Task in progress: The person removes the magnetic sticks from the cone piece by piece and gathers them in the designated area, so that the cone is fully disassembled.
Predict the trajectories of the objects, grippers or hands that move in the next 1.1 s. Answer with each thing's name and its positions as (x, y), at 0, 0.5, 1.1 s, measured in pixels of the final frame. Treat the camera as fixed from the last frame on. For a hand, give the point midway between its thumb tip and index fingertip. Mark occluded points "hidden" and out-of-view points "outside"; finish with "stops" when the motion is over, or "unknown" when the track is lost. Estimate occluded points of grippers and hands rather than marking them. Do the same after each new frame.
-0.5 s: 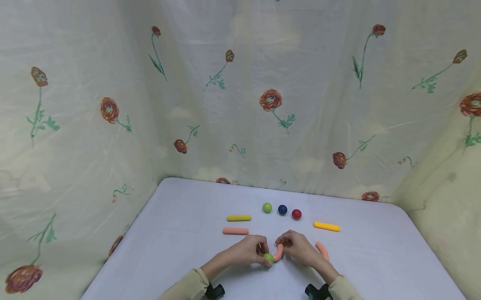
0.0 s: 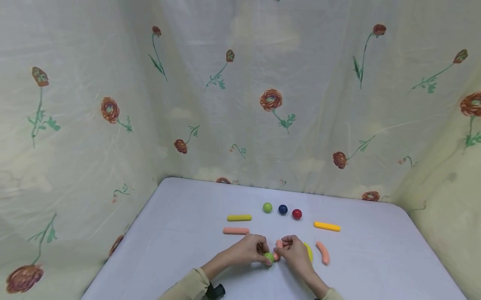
green magnetic ball: (269, 258) (268, 259) (266, 224)
curved pink magnetic stick: (280, 250) (284, 250) (294, 252)
left hand: (273, 252) (272, 251) (270, 218)
right hand: (282, 239) (287, 240) (296, 241)

